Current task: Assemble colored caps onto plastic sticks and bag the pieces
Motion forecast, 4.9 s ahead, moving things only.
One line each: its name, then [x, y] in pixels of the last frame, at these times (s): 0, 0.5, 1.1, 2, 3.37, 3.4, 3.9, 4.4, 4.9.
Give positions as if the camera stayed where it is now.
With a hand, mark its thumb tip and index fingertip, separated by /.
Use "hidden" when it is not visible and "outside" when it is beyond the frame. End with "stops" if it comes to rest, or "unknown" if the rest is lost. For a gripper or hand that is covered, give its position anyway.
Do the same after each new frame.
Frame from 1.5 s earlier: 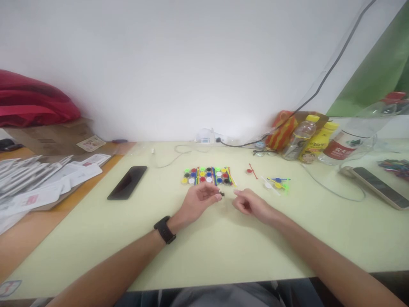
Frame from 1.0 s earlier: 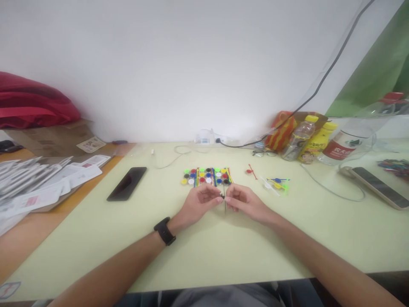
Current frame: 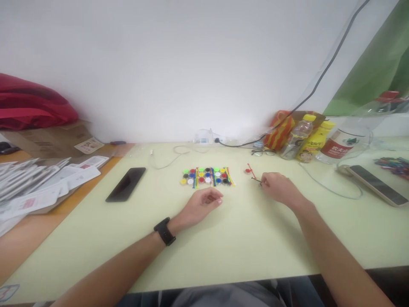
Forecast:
black arrow stick with black cap: [258, 181] [269, 180] [269, 180] hidden [272, 183] stops
red round cap: [247, 171] [247, 171] [247, 171] hidden [219, 203] [220, 204] [218, 198] stops
red arrow stick: [252, 171] [252, 171] [252, 171] [248, 171] [226, 205] [226, 205] [232, 185] [224, 195] [224, 198]
bunch of blue, white and yellow capped sticks: hidden hidden [273, 177] [281, 182] stops
right hand: [267, 186]/[266, 188] [277, 185]/[276, 187] [271, 180]/[271, 178] [248, 180]/[245, 183] [233, 207]/[229, 209] [233, 206]/[229, 208] [235, 188]/[236, 190] [228, 195]/[221, 191] [226, 201]/[225, 200]

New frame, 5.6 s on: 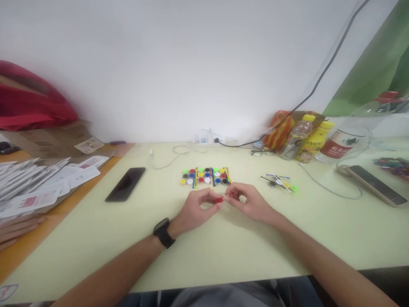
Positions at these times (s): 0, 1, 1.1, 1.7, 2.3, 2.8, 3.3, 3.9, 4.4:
left hand: [222, 204]/[222, 202] [218, 195]/[218, 191] [218, 195]/[218, 191] [219, 197]/[218, 192] [219, 196]/[218, 193] [220, 198]/[219, 194] [219, 196]/[219, 192] [220, 198]/[220, 194] [224, 207]/[225, 192]
right hand: [226, 199]/[227, 201] [232, 189]/[236, 203] [232, 189]/[231, 181] [227, 195]/[232, 198] [232, 188]/[229, 180] [225, 197]/[229, 198] [230, 194]/[228, 177] [225, 198]/[228, 198] [222, 199]/[220, 191]

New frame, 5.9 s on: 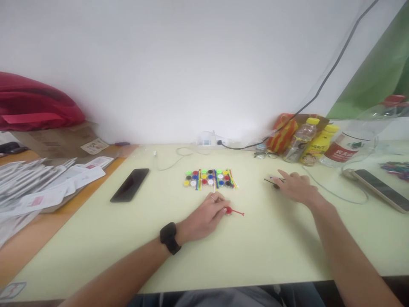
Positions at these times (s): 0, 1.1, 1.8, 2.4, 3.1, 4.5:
black arrow stick with black cap: [275, 185] [237, 222] stops
red round cap: [228, 210] [215, 219] stops
red arrow stick: [234, 211] [215, 220] [212, 220] stops
bunch of blue, white and yellow capped sticks: [281, 181] [228, 212] stops
clear plastic bag: [239, 143] [239, 143] [239, 143] [239, 142] [223, 193] [212, 155]
left hand: [226, 209]/[234, 210] [231, 223]/[234, 196] [229, 214]/[231, 194] [214, 179]/[208, 161] [214, 169]/[214, 172] [194, 160]/[192, 160]
right hand: [273, 178]/[275, 172] [241, 218]/[232, 200] [249, 160]/[245, 153] [248, 143]/[245, 143] [237, 166]/[239, 174] [229, 172]/[229, 170]

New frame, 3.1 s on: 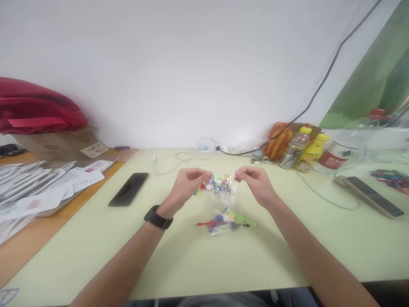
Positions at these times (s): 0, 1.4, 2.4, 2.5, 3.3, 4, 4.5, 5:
green arrow stick with green cap: [240, 219] [240, 219] [240, 219] [240, 219] [240, 219] [241, 219] [251, 204] [246, 168]
clear plastic bag: [222, 198] [211, 161] [217, 175] [216, 176] [216, 178] [217, 179] [219, 182] [221, 187]
left hand: [213, 175]/[213, 177] [194, 165]/[192, 166] [221, 193]/[212, 161] [219, 191]/[210, 161] [212, 191]/[205, 161] [213, 194]/[208, 165] [215, 198]/[212, 167] [219, 202]/[218, 171]
right hand: [235, 172]/[237, 180] [227, 177]/[227, 176] [227, 188]/[226, 192] [227, 186]/[226, 191] [233, 194]/[235, 196] [244, 223]/[244, 221] [250, 202]/[253, 203] [249, 169]/[250, 168]

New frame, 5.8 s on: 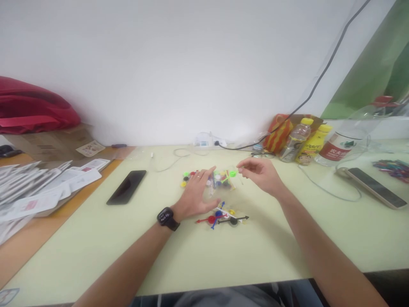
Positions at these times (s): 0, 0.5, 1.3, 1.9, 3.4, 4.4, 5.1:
black arrow stick with black cap: [233, 221] [233, 221] [233, 221] [233, 221] [230, 151] [209, 176] [217, 181]
green arrow stick with green cap: [232, 173] [226, 178] [220, 190] hidden [207, 185] stops
clear plastic bag: [220, 184] [222, 187] [226, 195] [228, 195] [215, 180] stops
left hand: [220, 200]/[218, 168] [223, 204]/[221, 172] [228, 217]/[232, 179] [223, 197]/[230, 191] [223, 192]/[220, 181] stops
right hand: [238, 170]/[238, 169] [235, 173]/[234, 172] [230, 187]/[234, 185] [235, 174]/[235, 166] [241, 145]/[242, 146] [214, 163]/[214, 170] [229, 173]/[227, 172]

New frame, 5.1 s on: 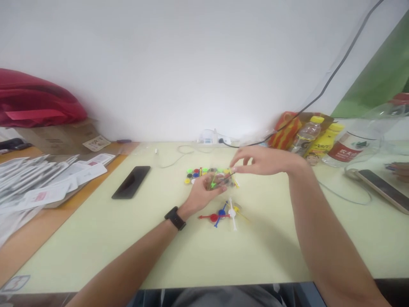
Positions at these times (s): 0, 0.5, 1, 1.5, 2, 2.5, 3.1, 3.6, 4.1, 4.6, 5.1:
black arrow stick with black cap: [222, 178] [225, 180] [224, 179] [225, 170] [228, 170] [228, 176] [231, 184] [228, 180] [220, 173] [215, 168] [226, 179]
clear plastic bag: [220, 178] [220, 178] [218, 177] [217, 174] [220, 176] [221, 175] [222, 179] [219, 173] [211, 167] [205, 165] [219, 171]
left hand: [229, 189]/[227, 177] [227, 188]/[224, 179] [223, 185]/[214, 186] [219, 182]/[216, 177] [224, 182]/[223, 175] [228, 185]/[224, 181] [235, 199]/[234, 200] [230, 193]/[230, 183] [223, 180]/[226, 176] [219, 174]/[220, 171] [228, 198]/[227, 177]
right hand: [235, 171]/[232, 170] [228, 177]/[237, 182] [230, 174]/[239, 179] [235, 169]/[233, 168] [235, 164]/[232, 164] [231, 162]/[232, 163] [229, 162]/[233, 166] [231, 162]/[228, 160] [230, 167]/[233, 167] [233, 182]/[234, 183] [227, 151]/[224, 148]

